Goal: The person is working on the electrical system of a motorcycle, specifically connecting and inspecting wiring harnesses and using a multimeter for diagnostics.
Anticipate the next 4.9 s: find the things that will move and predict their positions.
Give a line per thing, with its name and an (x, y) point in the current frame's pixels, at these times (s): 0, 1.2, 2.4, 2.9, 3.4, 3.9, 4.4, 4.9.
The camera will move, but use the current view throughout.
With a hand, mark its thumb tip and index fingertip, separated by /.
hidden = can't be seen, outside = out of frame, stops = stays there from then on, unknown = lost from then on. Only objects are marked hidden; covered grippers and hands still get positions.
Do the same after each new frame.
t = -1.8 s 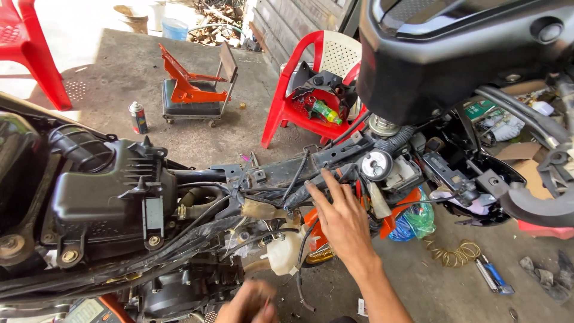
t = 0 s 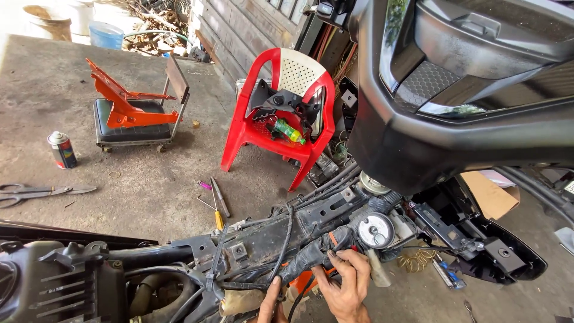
left hand: (282, 296)/(274, 277) outside/(204, 321) unknown
right hand: (317, 260)/(332, 256) (231, 317)/(233, 301) (248, 307)/(247, 297) (251, 285)/(245, 270) (242, 311)/(237, 298) (247, 308)/(240, 284) (251, 303)/(242, 280) (250, 304)/(243, 279)

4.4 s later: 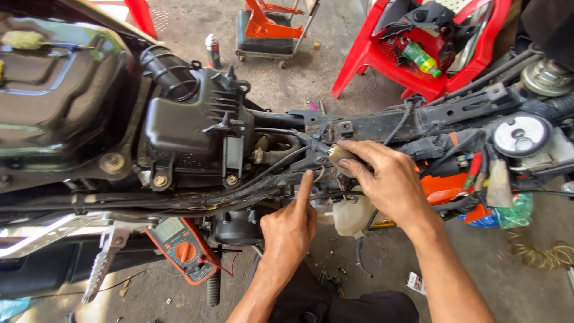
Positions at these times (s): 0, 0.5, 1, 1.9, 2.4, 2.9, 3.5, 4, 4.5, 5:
wiring connector in tan sleeve: (342, 157) (340, 160) (342, 163) (357, 153) (354, 143) (344, 161) (325, 169) (337, 171) stops
red multimeter probe: hidden hidden hidden hidden hidden hidden (321, 267) (336, 270) (445, 183) (462, 169)
left hand: (303, 206)/(307, 174) (336, 203)/(343, 170) (340, 184)/(341, 178) (346, 172)/(346, 188) unknown
right hand: (343, 162)/(340, 143) (341, 164)/(340, 144) (342, 164)/(339, 145) (358, 150)/(355, 130) (351, 141)/(351, 120) (349, 159)/(344, 147) (322, 198)/(332, 171) (460, 222)/(484, 215) (520, 201)/(517, 190) (481, 181)/(501, 166)

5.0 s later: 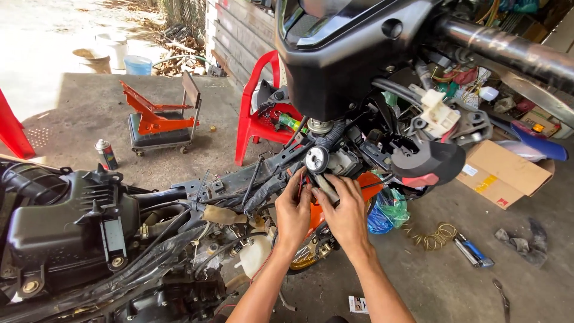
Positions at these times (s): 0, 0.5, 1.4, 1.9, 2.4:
wiring connector in translucent sleeve: (326, 188) (328, 190) (323, 196) (310, 193) (304, 199)
red multimeter probe: (300, 184) (297, 182) (301, 184) (292, 186) (281, 190)
left hand: (306, 183)/(303, 163) (307, 182)/(307, 170) (307, 183)/(308, 173) (318, 190)/(313, 198) (302, 186)/(310, 190)
right hand: (316, 188)/(324, 175) (325, 181)/(316, 180) (316, 203)/(319, 184) (310, 217)/(312, 216) (309, 219)/(319, 211)

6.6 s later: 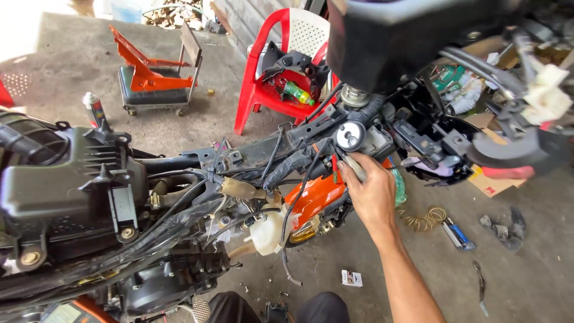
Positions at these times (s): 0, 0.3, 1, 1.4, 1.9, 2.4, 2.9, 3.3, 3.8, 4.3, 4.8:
wiring connector in translucent sleeve: (355, 168) (346, 168) (343, 180) (340, 179) (340, 178) (336, 179) (340, 181) (345, 176) (343, 169) (346, 177) (349, 180)
flat metal blade: hidden hidden (320, 158) hidden hidden hidden hidden hidden hidden hidden (240, 153)
right hand: (341, 164)/(346, 157) (341, 165)/(341, 157) (344, 167)/(336, 166) (344, 179)/(345, 170) (344, 176)/(344, 167) (341, 170)/(331, 169) (344, 176)/(341, 169) (348, 166)/(345, 162) (328, 171)/(343, 150) (341, 168)/(343, 158) (347, 170)/(346, 158)

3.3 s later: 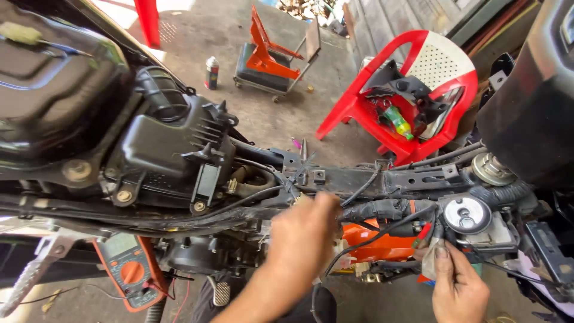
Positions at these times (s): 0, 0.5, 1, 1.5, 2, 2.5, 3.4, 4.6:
wiring connector in translucent sleeve: (432, 258) (439, 255) (437, 263) (437, 267) (440, 265) (443, 267) (443, 268) (469, 260)
left hand: (326, 217)/(331, 210) (341, 173)/(334, 162) (366, 189)/(354, 194) (431, 243)/(431, 233) (434, 243)/(433, 231) (428, 237)/(428, 239) (428, 234)/(421, 237) (444, 237)/(444, 245)
right hand: (443, 251)/(439, 242) (419, 247)/(448, 233) (435, 251)/(440, 239) (441, 256)/(443, 239) (444, 254)/(442, 239) (445, 256)/(443, 237) (448, 256)/(444, 238) (456, 252)/(443, 247)

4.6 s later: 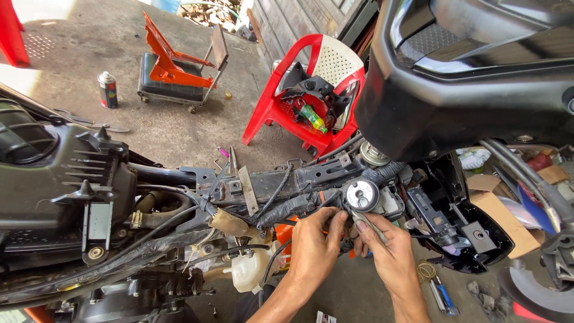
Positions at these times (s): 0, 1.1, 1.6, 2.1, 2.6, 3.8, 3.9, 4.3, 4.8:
wiring connector in translucent sleeve: (370, 228) (368, 228) (361, 236) (371, 231) (375, 233) (373, 231) (366, 238) (354, 244) (353, 258)
left hand: (346, 215)/(348, 221) (340, 211)/(338, 219) (352, 209)/(337, 225) (343, 214)/(337, 227) (340, 219)/(331, 230) (304, 236)/(300, 248) (329, 238)/(324, 239) (340, 217)/(339, 226) (337, 214)/(338, 222)
right hand: (359, 224)/(350, 223) (368, 215)/(357, 233) (358, 227)/(345, 230) (356, 225)/(353, 234) (370, 216)/(357, 234) (370, 215)/(356, 233) (368, 221)/(354, 248) (360, 228)/(370, 260) (352, 268)/(372, 285)

